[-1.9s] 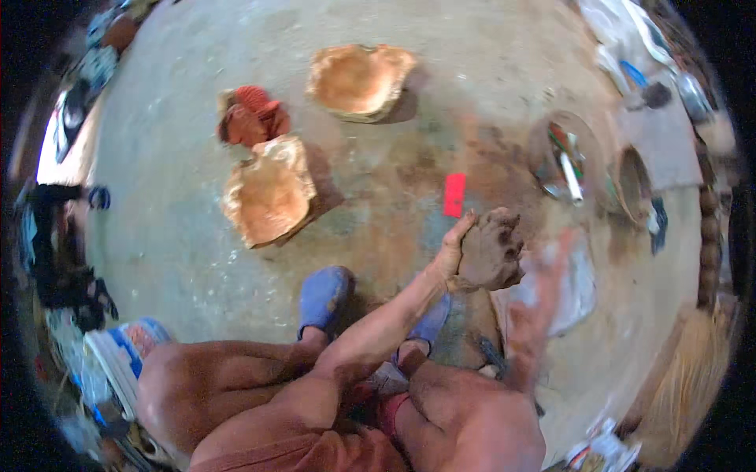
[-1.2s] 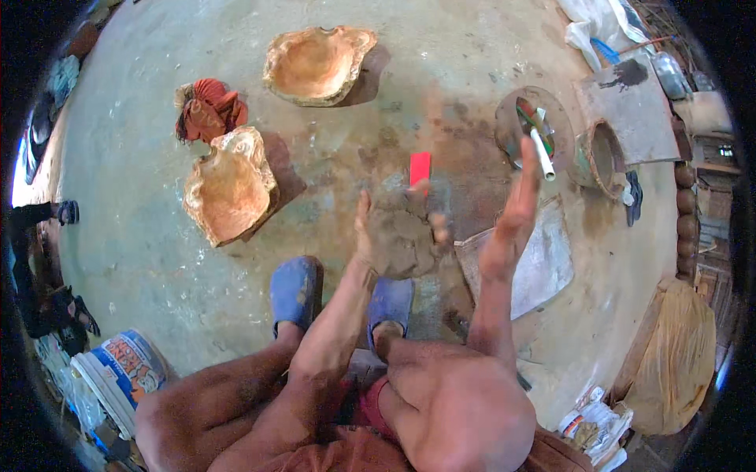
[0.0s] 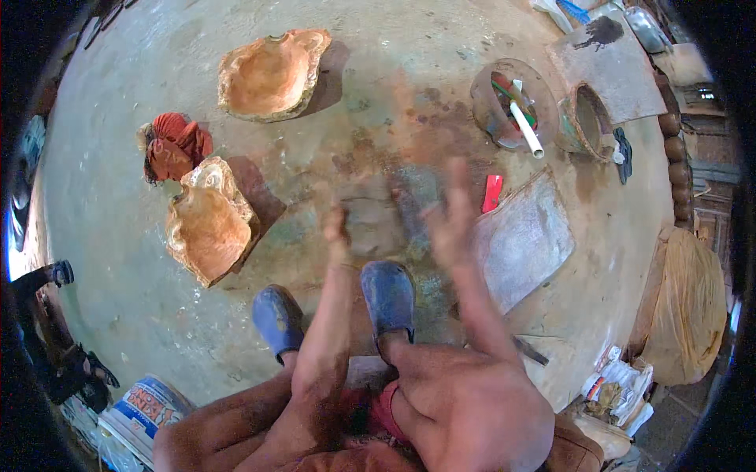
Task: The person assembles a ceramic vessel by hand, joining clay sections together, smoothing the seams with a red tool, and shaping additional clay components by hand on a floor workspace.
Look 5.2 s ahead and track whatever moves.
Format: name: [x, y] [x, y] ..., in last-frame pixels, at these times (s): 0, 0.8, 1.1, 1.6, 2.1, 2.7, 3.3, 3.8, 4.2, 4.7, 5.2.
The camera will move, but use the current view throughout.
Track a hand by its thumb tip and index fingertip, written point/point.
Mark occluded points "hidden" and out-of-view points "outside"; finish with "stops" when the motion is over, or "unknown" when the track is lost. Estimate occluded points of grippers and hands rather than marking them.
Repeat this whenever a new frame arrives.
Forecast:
gray-brown clay piece: [371, 219] [415, 207] [414, 196] [415, 182] [406, 194] [406, 194] [406, 194] [420, 201] stops
left hand: [322, 204]/[364, 179] [239, 308]/[246, 264] [287, 358]/[293, 333] [302, 312]/[320, 302] [273, 309]/[292, 307] [273, 306]/[290, 300] [278, 303]/[294, 295] [281, 299]/[295, 289] [275, 294]/[291, 284] [270, 297]/[285, 286] [270, 302]/[283, 290]
right hand: [422, 204]/[447, 166] [440, 168]/[473, 123] [367, 197]/[384, 145] [370, 172]/[392, 129] [403, 164]/[430, 135] [415, 130]/[444, 108] [395, 109]/[421, 84] [386, 159]/[406, 130] [372, 182]/[407, 145] [383, 192]/[402, 144] [419, 141]/[453, 111]

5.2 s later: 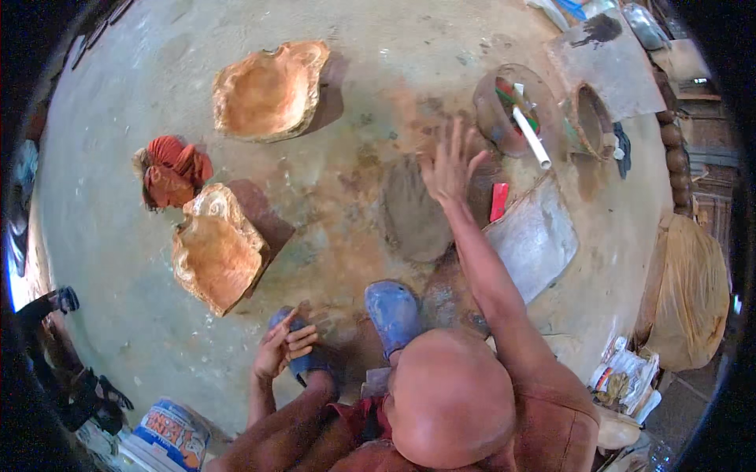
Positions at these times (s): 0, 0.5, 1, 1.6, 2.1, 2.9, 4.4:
right hand: [416, 155]/[448, 122] [389, 140]/[413, 108] [355, 193]/[382, 152] [385, 212]/[417, 169] [416, 180]/[443, 151] [365, 159]/[392, 124] [416, 189]/[438, 152]

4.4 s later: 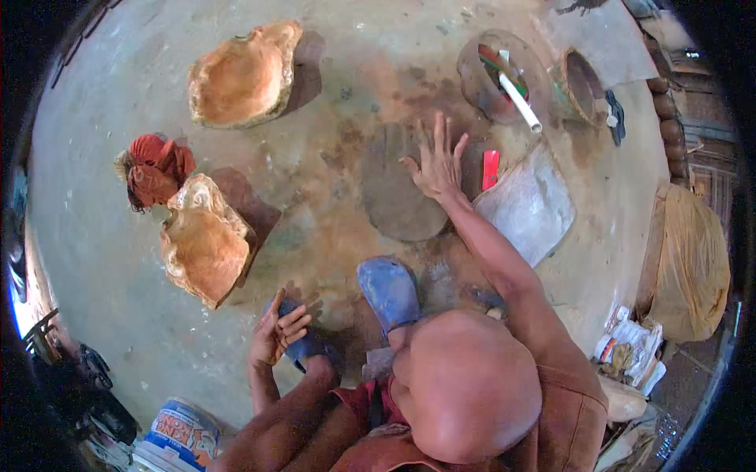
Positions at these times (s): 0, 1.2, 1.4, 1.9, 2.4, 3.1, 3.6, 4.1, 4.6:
red plastic scraper: [490, 170] [490, 170] [490, 170] [489, 161] [531, 53] [501, 47] [382, 140] [377, 167] [387, 226]
right hand: [398, 156]/[419, 116] [363, 185]/[389, 139] [356, 195]/[365, 158] [479, 169]/[490, 167] [536, 59]/[540, 60] [499, 53]/[503, 52] [399, 152]/[388, 139] [400, 173]/[389, 162] [404, 231]/[391, 220]

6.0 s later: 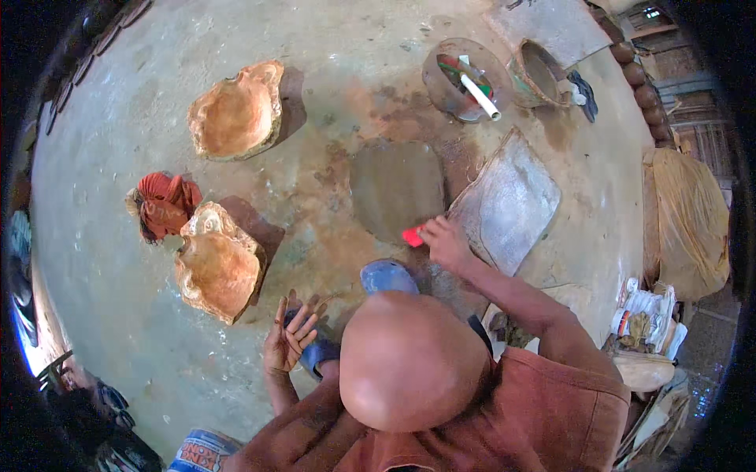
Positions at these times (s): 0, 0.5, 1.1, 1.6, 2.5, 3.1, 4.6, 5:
gray-brown clay piece: [397, 191] [397, 191] [397, 191] [397, 191] [397, 191] [403, 192] [129, 245] [193, 268]
red plastic scraper: [415, 236] [421, 190] [417, 216] [436, 141] [458, 177] [466, 165] stops
right hand: [432, 237]/[421, 228] [438, 194]/[429, 187] [412, 236]/[418, 230] [433, 150]/[438, 153] [462, 183]/[464, 184] [422, 150]/[428, 140] [134, 207]/[125, 190] [237, 240]/[219, 243]

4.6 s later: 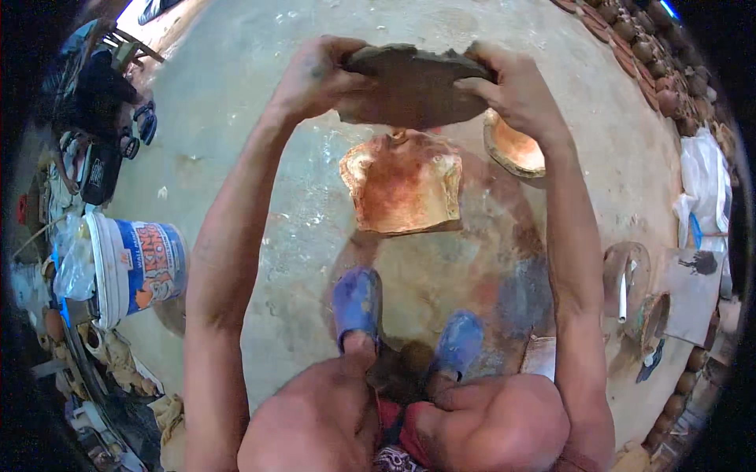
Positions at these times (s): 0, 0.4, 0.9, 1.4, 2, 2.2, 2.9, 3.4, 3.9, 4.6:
gray-brown clay piece: [411, 87] [399, 164] [400, 185] [400, 191] [434, 233] [445, 248] [443, 246] [447, 244] [451, 240] [455, 239]
orange-stained plaster mold half: [402, 184] [402, 184] [402, 184] [402, 184] [387, 191] [400, 200] hidden hidden [437, 249] [432, 243]
left hand: [370, 85]/[379, 69] [366, 208]/[381, 187] [375, 239]/[384, 225] [374, 220]/[367, 179] [404, 214]/[389, 188] [418, 228]/[404, 198] [429, 215]/[419, 178] [429, 207]/[427, 178] [392, 209]/[396, 198] [384, 205]/[383, 199]
right hand: [469, 87]/[472, 68] [458, 198]/[447, 182] [445, 232]/[440, 226] [446, 208]/[456, 176] [478, 214]/[489, 205] [494, 220]/[506, 212] [477, 217]/[487, 203] [475, 215]/[486, 205] [433, 231]/[457, 185] [436, 210]/[442, 175]

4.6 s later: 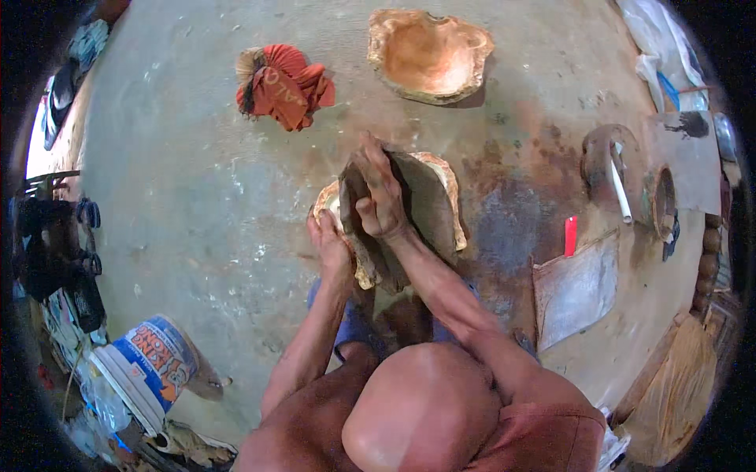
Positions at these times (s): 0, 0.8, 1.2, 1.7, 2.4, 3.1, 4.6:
gray-brown clay piece: [398, 218] [427, 217] [406, 216] [399, 219] [407, 213] [415, 221] [424, 218]
orange-stained plaster mold half: [390, 217] [406, 221] [401, 221] [399, 222] [404, 218] [405, 215] [414, 212]
left hand: [320, 206]/[319, 196] [343, 206]/[338, 193] [336, 212]/[330, 204] [333, 210]/[330, 202] [342, 209]/[334, 201] [362, 172]/[354, 163] [375, 163]/[368, 152]
right hand: [360, 199]/[353, 153] [423, 206]/[414, 171] [405, 206]/[388, 210] [406, 214]/[383, 220] [377, 214]/[362, 163] [417, 174]/[416, 145] [440, 165]/[436, 148]

